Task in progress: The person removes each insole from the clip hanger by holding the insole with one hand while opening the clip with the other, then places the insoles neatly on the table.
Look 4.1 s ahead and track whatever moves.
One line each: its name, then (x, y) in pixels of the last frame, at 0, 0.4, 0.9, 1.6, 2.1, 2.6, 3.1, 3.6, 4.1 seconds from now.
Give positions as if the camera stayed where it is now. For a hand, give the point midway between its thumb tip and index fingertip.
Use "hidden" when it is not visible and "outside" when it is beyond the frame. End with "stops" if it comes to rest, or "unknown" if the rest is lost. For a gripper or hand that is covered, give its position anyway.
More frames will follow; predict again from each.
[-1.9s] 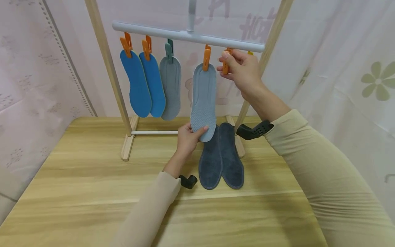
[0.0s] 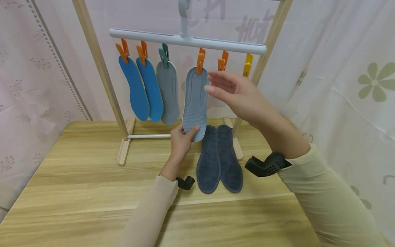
light grey insole: (196, 104) (196, 104) (198, 105) (199, 104) (200, 104) (200, 105) (200, 105) (199, 107) (196, 115)
left hand: (204, 125) (205, 125) (208, 126) (210, 125) (209, 125) (210, 127) (209, 126) (208, 129) (205, 138)
right hand: (214, 82) (209, 70) (206, 61) (206, 50) (204, 51) (204, 50) (205, 47) stops

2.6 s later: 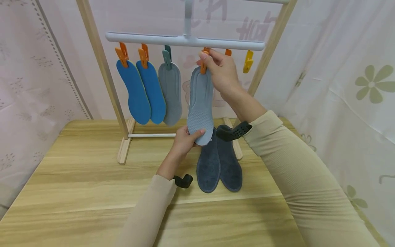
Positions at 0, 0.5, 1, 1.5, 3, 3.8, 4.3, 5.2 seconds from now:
light grey insole: (201, 106) (201, 106) (200, 108) (197, 116) (191, 150) (194, 151) (192, 153) (190, 154)
left hand: (210, 128) (209, 127) (208, 130) (206, 139) (198, 163) (194, 158) (195, 160) (187, 126)

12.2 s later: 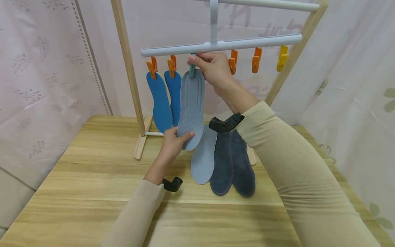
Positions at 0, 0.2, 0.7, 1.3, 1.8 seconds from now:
light grey insole: (192, 110) (191, 110) (192, 122) (195, 136) (196, 142)
left hand: (199, 131) (198, 132) (198, 141) (198, 154) (199, 158)

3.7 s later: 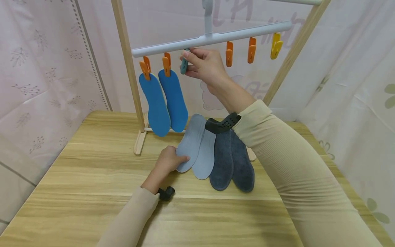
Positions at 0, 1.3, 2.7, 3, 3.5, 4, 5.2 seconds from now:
bright blue insole: (174, 100) (174, 100) (179, 108) (175, 108) (171, 109) (170, 111) (167, 111)
left hand: (191, 157) (191, 130) (189, 130) (185, 127) (179, 128) (178, 129) (175, 130)
right hand: (190, 52) (191, 54) (191, 56) (190, 55) (192, 66) (179, 65) (170, 60)

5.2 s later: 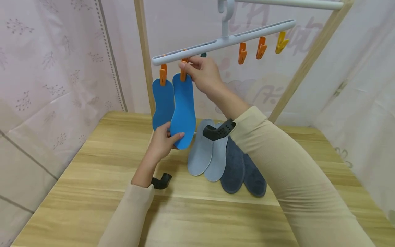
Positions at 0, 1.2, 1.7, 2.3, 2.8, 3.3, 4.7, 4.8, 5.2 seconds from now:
bright blue insole: (183, 111) (188, 124) (187, 134) (186, 142) (186, 144) (185, 145) stops
bright blue insole: (164, 105) (164, 105) (164, 105) (164, 105) (164, 105) (164, 105) (171, 113) (170, 112) (166, 114)
left hand: (189, 130) (191, 141) (189, 149) (188, 153) (188, 156) (185, 155) (181, 132) stops

